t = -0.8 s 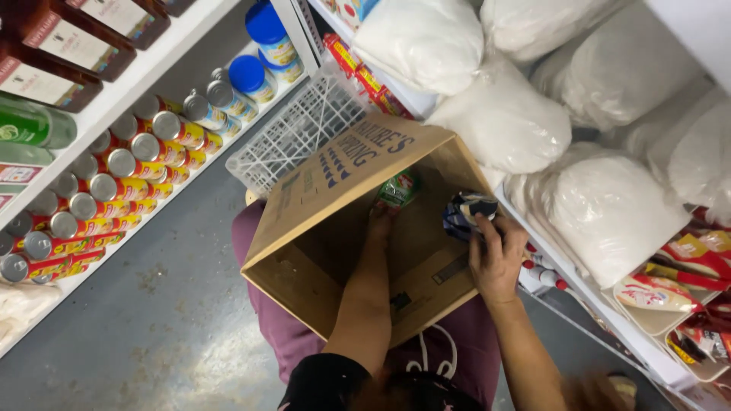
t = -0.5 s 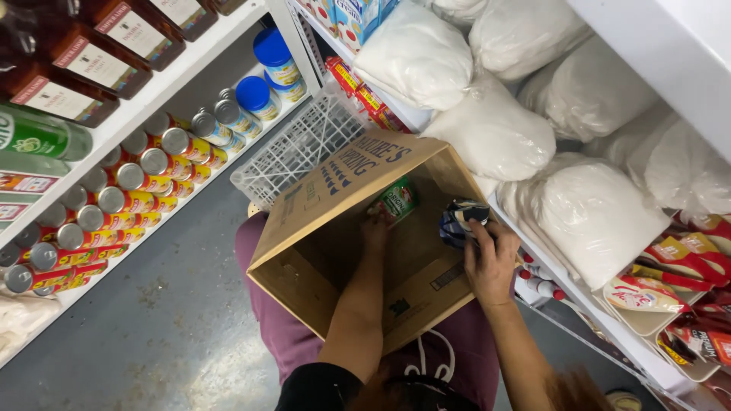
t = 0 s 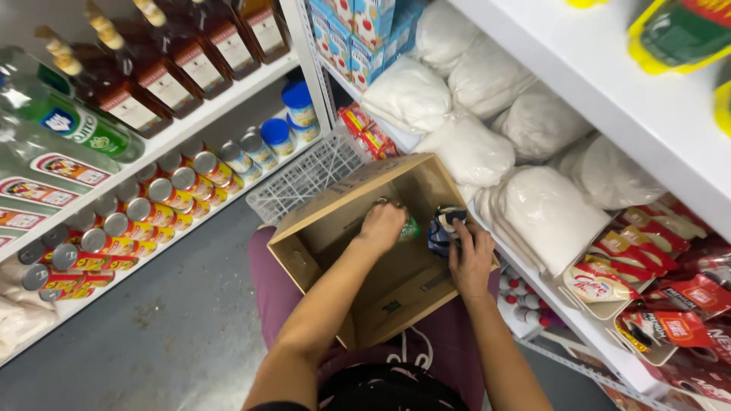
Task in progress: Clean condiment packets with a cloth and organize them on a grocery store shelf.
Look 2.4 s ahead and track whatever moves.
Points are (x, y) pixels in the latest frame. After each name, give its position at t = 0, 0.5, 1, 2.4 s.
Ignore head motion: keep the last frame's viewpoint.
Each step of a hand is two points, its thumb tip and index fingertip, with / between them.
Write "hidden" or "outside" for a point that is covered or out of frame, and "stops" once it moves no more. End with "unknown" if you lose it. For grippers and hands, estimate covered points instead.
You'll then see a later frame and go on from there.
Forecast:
green Del Monte sauce pouch: (407, 227) (428, 245) (415, 274) (389, 188)
blue patterned cloth: (445, 229) (466, 243) (374, 276) (401, 254)
brown cardboard box: (377, 253) (366, 290) stops
left hand: (395, 216)/(393, 217) (412, 237)/(417, 227) (429, 207)/(419, 198) (369, 159)/(384, 162)
right hand: (453, 242)/(456, 219) (470, 247)/(506, 226) (436, 252)/(444, 226) (396, 273)/(400, 241)

